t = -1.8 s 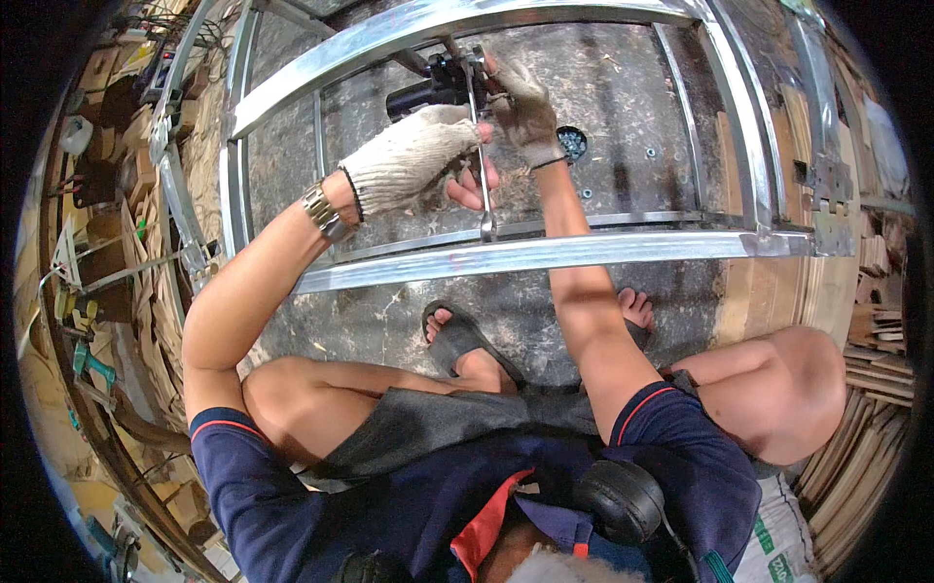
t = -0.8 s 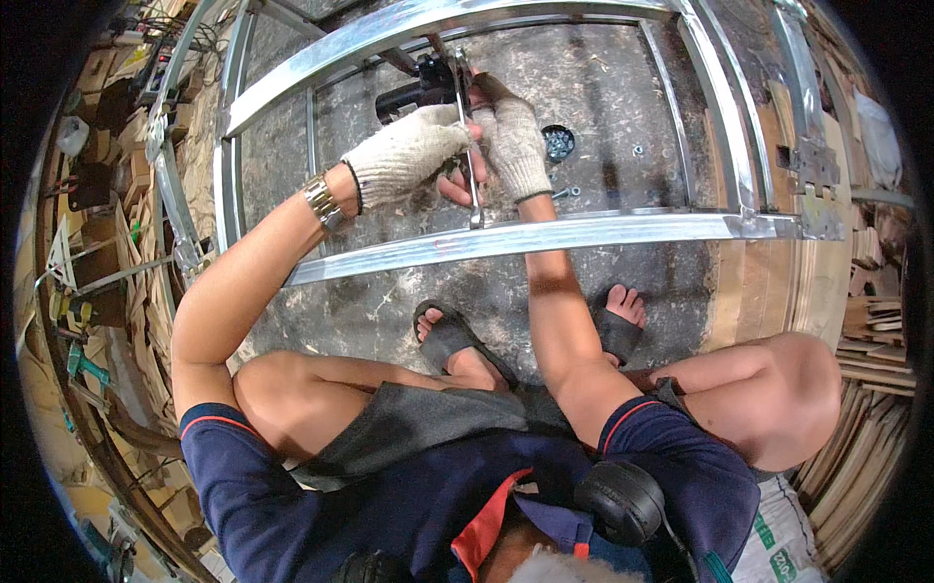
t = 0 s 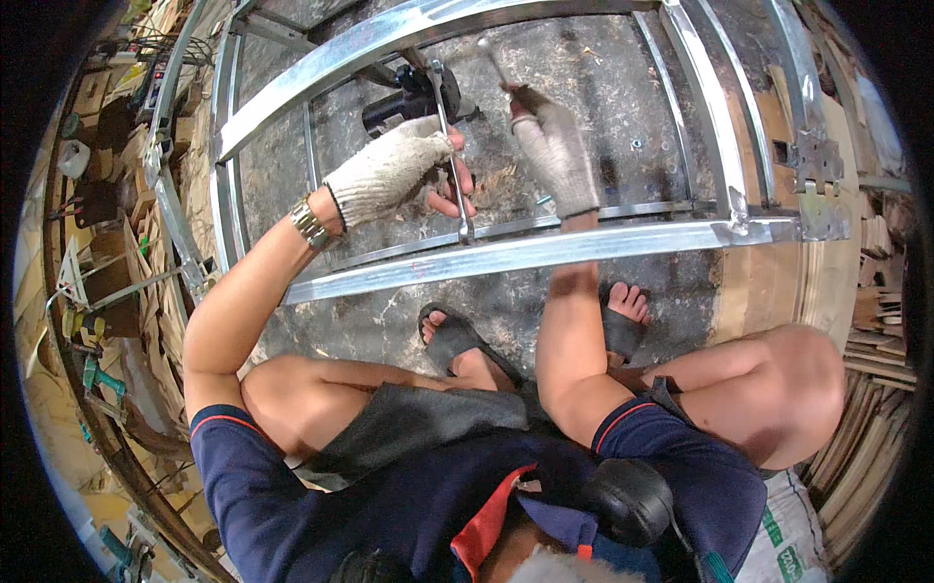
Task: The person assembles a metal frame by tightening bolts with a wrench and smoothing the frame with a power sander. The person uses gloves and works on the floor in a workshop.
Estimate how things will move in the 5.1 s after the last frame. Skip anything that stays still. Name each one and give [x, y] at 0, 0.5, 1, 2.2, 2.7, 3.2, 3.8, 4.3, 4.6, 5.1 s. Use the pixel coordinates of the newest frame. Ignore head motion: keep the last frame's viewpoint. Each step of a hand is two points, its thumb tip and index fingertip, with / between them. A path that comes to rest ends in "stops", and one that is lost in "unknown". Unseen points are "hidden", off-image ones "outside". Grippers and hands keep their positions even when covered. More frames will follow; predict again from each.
long steel combination wrench: [451, 154] [452, 154] [453, 153] [444, 145] [426, 131] [424, 109] [413, 122] [408, 123] [418, 108] [469, 144]
steel combination wrench: [502, 76] [459, 74] [460, 84] [455, 78] [457, 91] [450, 103] [444, 113] [456, 108] [460, 129] [499, 111]
left hand: [464, 131]/[465, 147] [463, 132]/[464, 149] [469, 132]/[476, 140] [451, 108]/[452, 137] [445, 105]/[453, 122] [449, 111]/[449, 145] [449, 120]/[440, 164] [444, 121]/[422, 162] [452, 113]/[440, 151] [453, 171]/[437, 153]
right hand: [516, 109]/[506, 92] [470, 99]/[452, 61] [472, 122]/[459, 82] [469, 96]/[452, 68] [462, 100]/[471, 105] [455, 119]/[462, 141] [447, 123]/[457, 159] [462, 125]/[463, 179] [450, 141]/[464, 160] [503, 92]/[474, 113]

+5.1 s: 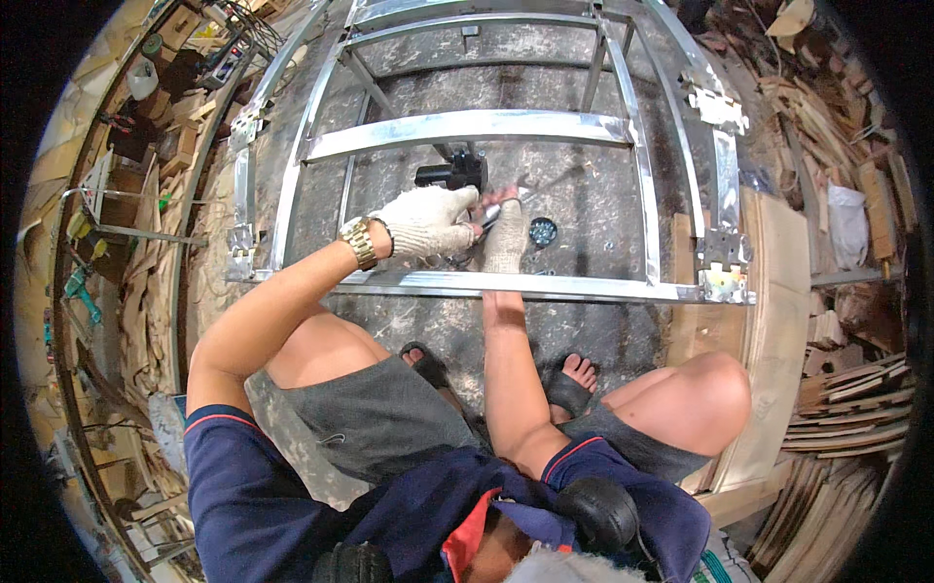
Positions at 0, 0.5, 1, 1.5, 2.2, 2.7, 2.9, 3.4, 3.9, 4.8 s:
long steel combination wrench: [485, 219] [504, 271] stops
steel combination wrench: [514, 200] [514, 228] [514, 249] stops
black and silver linear actuator with cable: [460, 171] [460, 171] [461, 162] [462, 166] [461, 157] [462, 154] [461, 157] [459, 157] [459, 174] [460, 150]
left hand: [473, 233]/[463, 218] [448, 85]/[433, 91] [446, 95]/[433, 97] [441, 92]/[423, 95] [436, 81]/[415, 93] [432, 88]/[422, 99] [432, 85]/[423, 95] [432, 83]/[420, 94] [434, 84]/[427, 95] [432, 74]/[420, 93]
right hand: [518, 186]/[494, 196] [513, 205]/[513, 221] [490, 122]/[473, 124] [474, 139]/[458, 144] [487, 110]/[471, 109] [498, 130]/[480, 128] [500, 127]/[483, 125] [505, 122]/[486, 120] [492, 143]/[476, 140] [498, 102]/[479, 105]

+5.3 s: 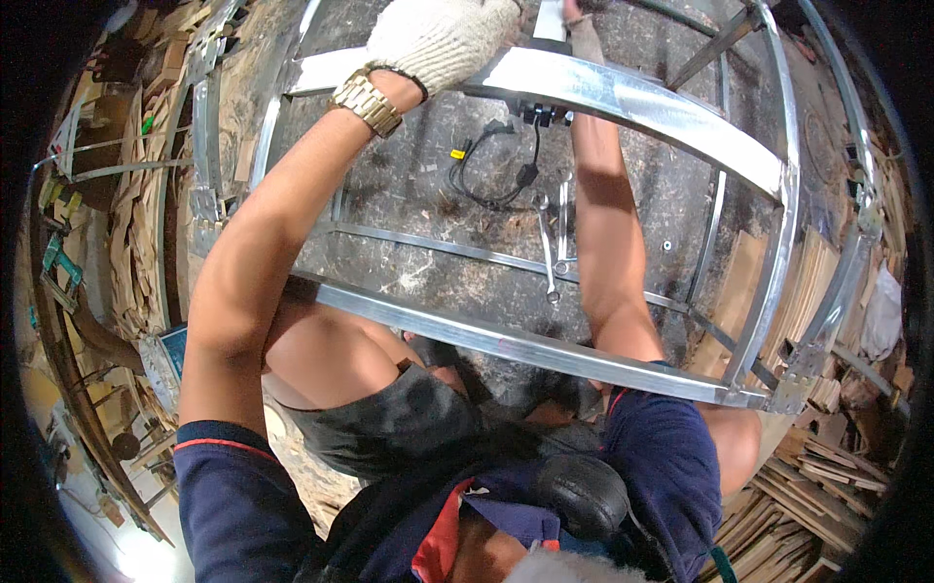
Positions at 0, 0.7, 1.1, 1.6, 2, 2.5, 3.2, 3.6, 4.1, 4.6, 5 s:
black and silver linear actuator with cable: [546, 44] [539, 41] [527, 34] [525, 25] [534, 40] [544, 37] [525, 44] [521, 44] [520, 46] [510, 50] [510, 50]
left hand: outside/[477, 8] outside [489, 11]/[464, 12] outside outside outside outside outside stops
right hand: [563, 3]/[526, 8] [537, 11]/[531, 17] outside/[514, 4] [530, 4]/[510, 5] [545, 14]/[522, 15] [544, 13]/[535, 17] [539, 17]/[527, 18] [538, 17]/[531, 19] [545, 21]/[531, 17] [523, 23]/[510, 20] [528, 15]/[515, 16]

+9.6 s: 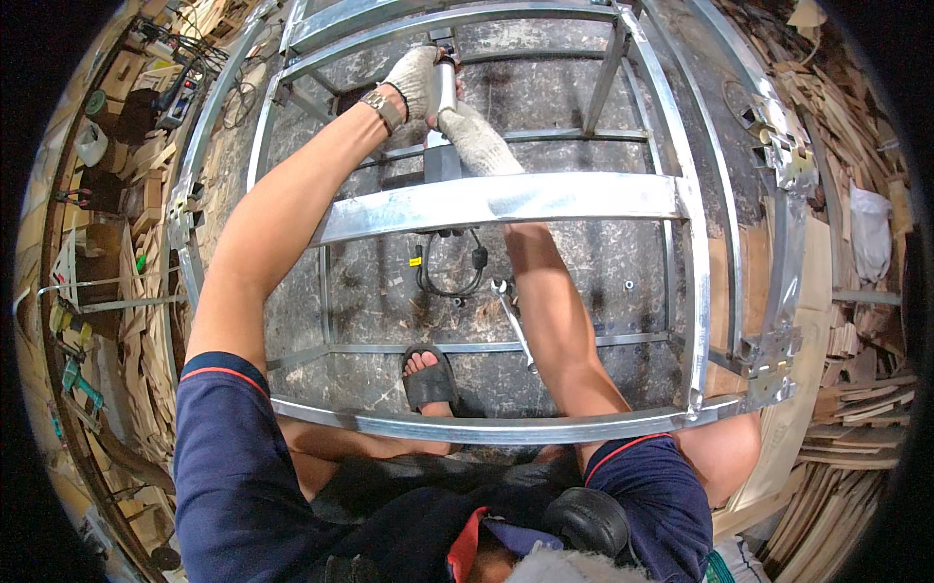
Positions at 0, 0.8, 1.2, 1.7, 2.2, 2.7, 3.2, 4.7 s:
black and silver linear actuator with cable: [441, 157] [447, 153] [475, 144] [497, 129] [496, 134] [465, 148] [442, 144] [479, 135]
left hand: [443, 52]/[455, 65] [444, 49]/[457, 62] [422, 43]/[434, 49] [444, 59]/[444, 59] [453, 47]/[464, 54] [457, 46]/[459, 56] [446, 47]/[454, 63] [481, 88]/[460, 95]
right hand: [436, 115]/[431, 121] [443, 114]/[432, 119] [453, 115]/[450, 124] [458, 114]/[456, 118] [458, 114]/[456, 120] [448, 117]/[443, 126] [437, 111]/[432, 127] [506, 269]/[522, 263]

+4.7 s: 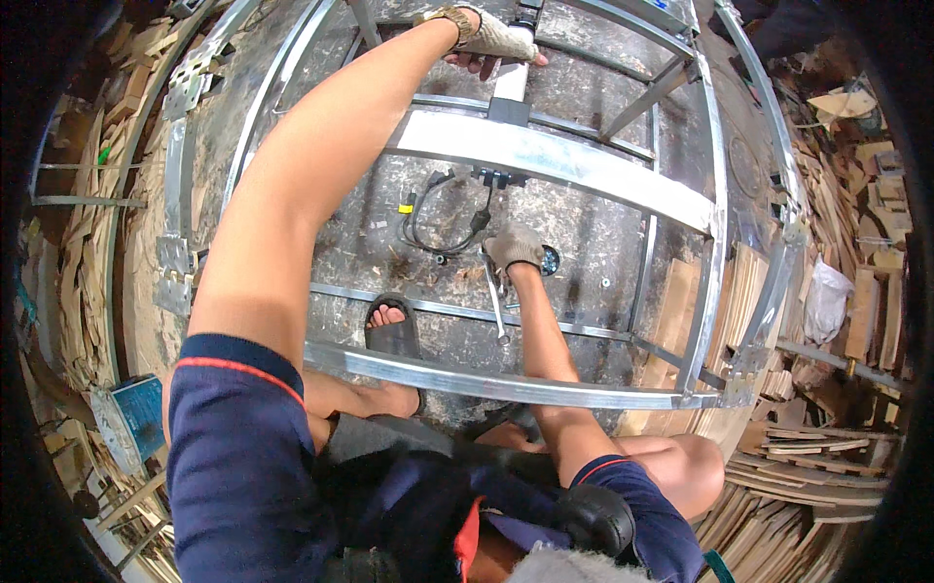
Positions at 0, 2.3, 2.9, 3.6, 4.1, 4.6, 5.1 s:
black and silver linear actuator with cable: [508, 105] outside hidden hidden hidden hidden hidden
right hand: [489, 239]/[504, 238] outside/[292, 4] outside unknown

